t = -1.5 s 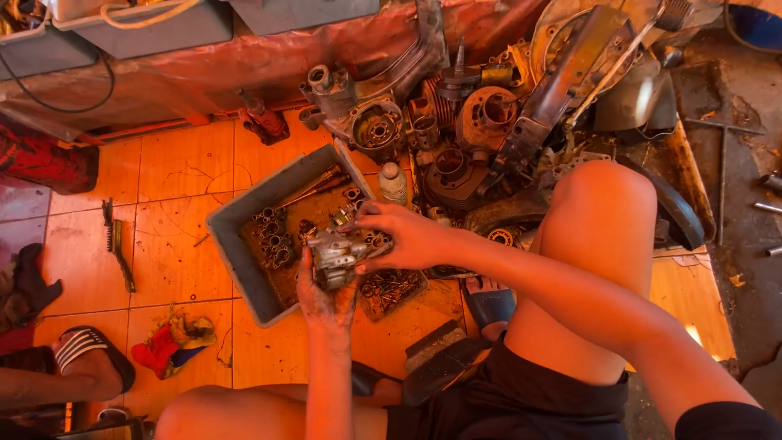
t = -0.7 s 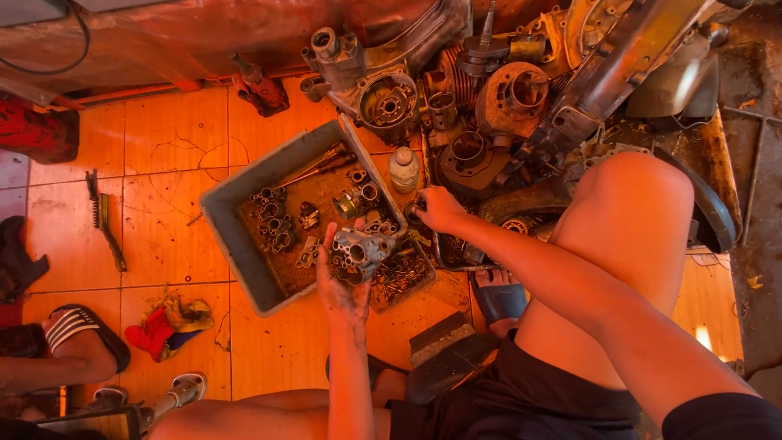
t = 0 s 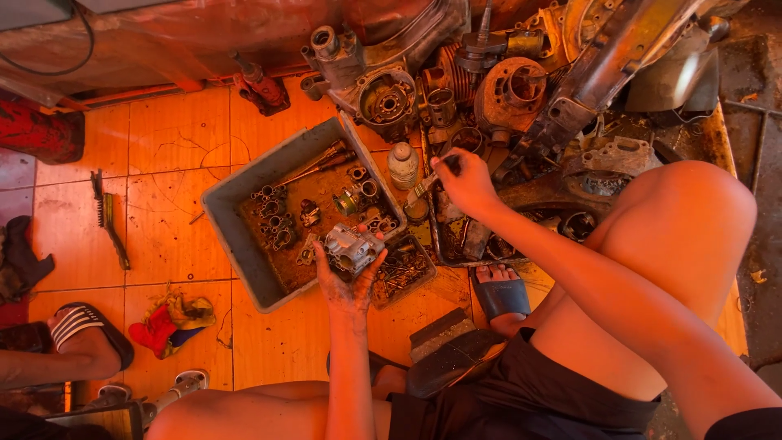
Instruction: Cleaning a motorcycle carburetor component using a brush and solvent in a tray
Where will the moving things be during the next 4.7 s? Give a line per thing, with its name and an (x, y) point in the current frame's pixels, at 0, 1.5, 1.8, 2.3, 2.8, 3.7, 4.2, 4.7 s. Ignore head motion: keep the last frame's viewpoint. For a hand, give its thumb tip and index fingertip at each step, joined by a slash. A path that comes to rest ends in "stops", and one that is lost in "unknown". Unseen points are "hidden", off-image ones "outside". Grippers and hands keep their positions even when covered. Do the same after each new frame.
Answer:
silver metal carburetor body: (352, 248) (409, 225) (414, 218) (429, 210) (423, 220) (435, 220) (430, 217) (424, 207)
paintbrush with black-tipped handle: (431, 180) (505, 178) (498, 184) (506, 178) (515, 173) (494, 177) (490, 168) (482, 168)
left hand: (314, 242)/(349, 228) (386, 202)/(411, 206) (388, 194)/(416, 200) (408, 183)/(436, 186) (408, 180)/(443, 182) (398, 181)/(448, 183) (380, 179)/(434, 179) (395, 184)/(418, 191)
right hand: (435, 162)/(438, 176) (536, 147)/(525, 161) (526, 149)/(515, 163) (527, 143)/(519, 160) (543, 151)/(535, 158) (515, 157)/(510, 172) (488, 154)/(486, 166) (486, 151)/(488, 168)

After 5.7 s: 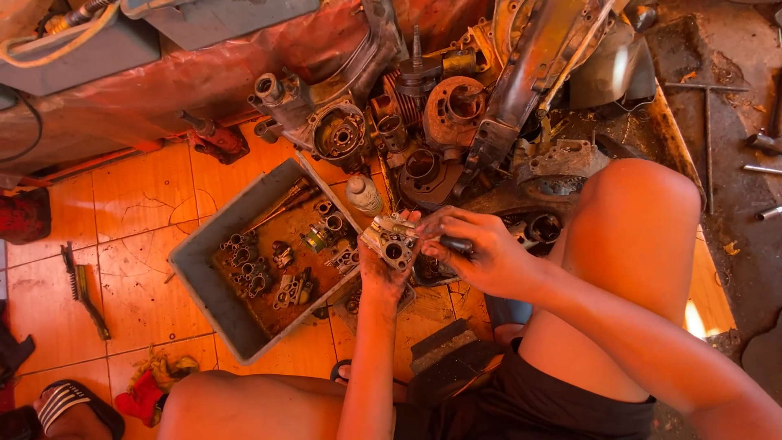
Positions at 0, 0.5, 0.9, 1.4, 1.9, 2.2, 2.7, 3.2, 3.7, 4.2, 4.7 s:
silver metal carburetor body: (391, 241) (390, 248) (392, 248) (392, 252) (396, 252) (398, 254) (392, 259) (395, 262) stops
paintbrush with black-tipped handle: (428, 236) (424, 257) (430, 241) (446, 219) (450, 213) (454, 203) (452, 206) (440, 219) (452, 208) (453, 209) (449, 217)
left hand: (360, 226)/(396, 209) (359, 234)/(395, 219) (384, 228)/(392, 219) (373, 226)/(405, 223) (370, 231)/(394, 232) (371, 228)/(396, 234) (377, 232)/(387, 238) (377, 247)/(388, 244) (377, 252)/(387, 248) (378, 250)/(390, 247) (380, 251)/(393, 246)
right hand: (421, 243)/(423, 243) (421, 278)/(427, 274) (433, 239)/(433, 247) (450, 202)/(451, 212) (456, 199)/(456, 200) (456, 193)/(457, 195) (464, 191)/(461, 195) (452, 203)/(452, 206) (459, 200)/(457, 198) (459, 207)/(458, 199) (457, 213)/(458, 205)

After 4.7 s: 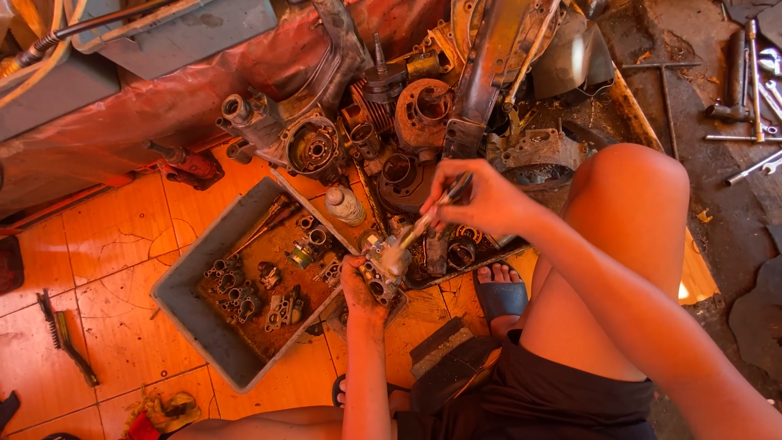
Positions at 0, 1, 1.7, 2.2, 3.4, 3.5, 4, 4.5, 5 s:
paintbrush with black-tipped handle: (428, 218) (426, 222) (427, 205) (415, 214) (419, 220) (427, 207) (416, 212) (416, 226) (415, 228)
left hand: (365, 258)/(378, 252) (355, 249)/(377, 261) (360, 237)/(397, 242) (365, 250)/(396, 253) (368, 243)/(402, 239) (371, 242)/(403, 237) (367, 245)/(404, 235) (370, 250)/(401, 244) (368, 252)/(397, 246)
right hand: (435, 213)/(435, 205) (426, 213)/(424, 209) (424, 195)/(421, 188) (412, 202)/(411, 198) (419, 211)/(420, 206) (430, 193)/(431, 192) (423, 201)/(423, 198) (412, 222)/(413, 217) (414, 224)/(415, 216)

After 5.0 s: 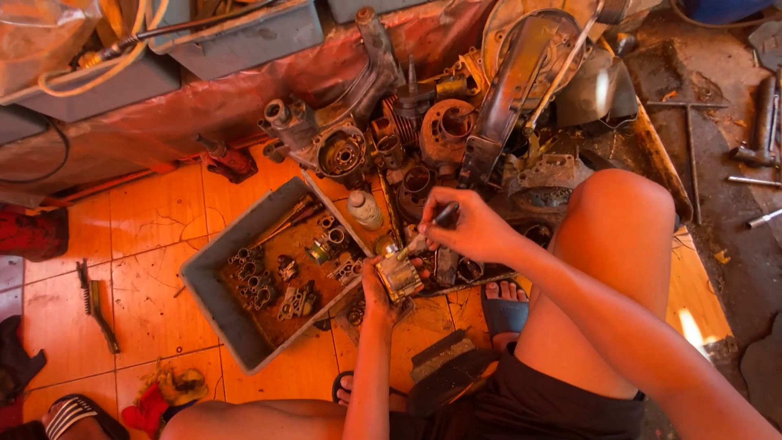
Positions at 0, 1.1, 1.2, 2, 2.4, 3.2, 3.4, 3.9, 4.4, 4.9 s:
paintbrush with black-tipped handle: (425, 233) (417, 226) (417, 228) (419, 220) stops
right hand: (425, 230)/(426, 222) (415, 219)/(415, 215) (416, 219)/(416, 214) (418, 212)/(416, 207) stops

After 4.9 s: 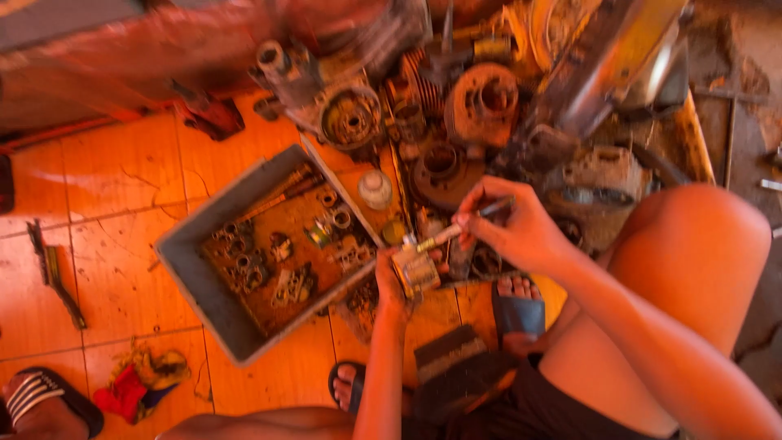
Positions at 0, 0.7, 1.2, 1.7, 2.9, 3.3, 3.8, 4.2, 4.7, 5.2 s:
silver metal carburetor body: (414, 270) (413, 269) (413, 266) (420, 260) (409, 258) (405, 247) (402, 250) (402, 246) (402, 253) (402, 254)
paintbrush with black-tipped handle: (455, 230) (448, 235) (455, 220) (461, 252) (443, 283) (445, 272) (435, 272) (438, 274) (442, 275) (437, 281)
left hand: (398, 247)/(433, 243) (395, 243)/(428, 246) (396, 243)/(418, 246) (393, 240)/(406, 235) (384, 244)/(387, 240) (387, 233)/(382, 240) (377, 238)/(389, 242) (371, 223)/(403, 227) (379, 236)/(395, 235) (381, 238)/(397, 241)
right hand: (462, 217)/(462, 215) (455, 219)/(453, 220) (465, 207)/(464, 210) (463, 248)/(460, 258) (437, 284)/(443, 288) (435, 277)/(445, 280) (428, 280)/(436, 278) (429, 281)/(430, 283) (430, 288)/(440, 285) (431, 297)/(428, 281)

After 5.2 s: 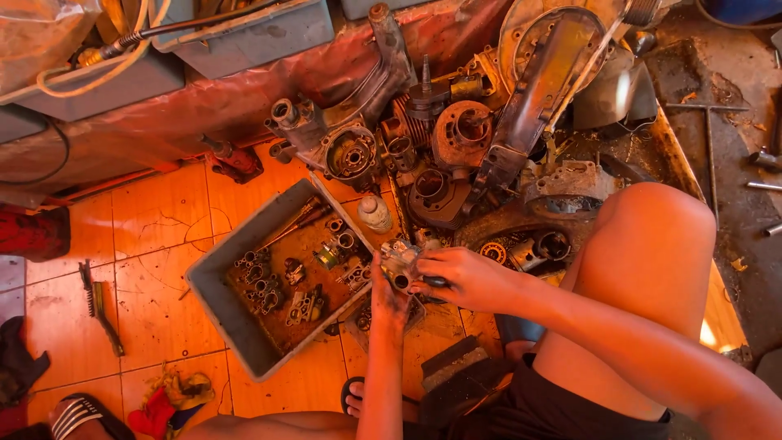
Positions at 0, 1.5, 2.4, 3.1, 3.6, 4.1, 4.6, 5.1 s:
paintbrush with black-tipped handle: (420, 277) (417, 268) (416, 262) (421, 271) (421, 270) (424, 252) (426, 271) (442, 239)
left hand: (378, 250)/(396, 255) (378, 249)/(389, 258) (378, 252)/(395, 259) (379, 248)/(386, 263) (382, 250)/(391, 264) (370, 250)/(400, 257) (373, 238)/(412, 250) (373, 250)/(406, 255)
right hand: (416, 291)/(413, 279) (408, 282)/(416, 278) (413, 277)/(416, 277) (412, 281)/(423, 278) (408, 280)/(416, 277) (415, 261)/(433, 260) (418, 286)/(418, 287) (438, 244)/(441, 247)

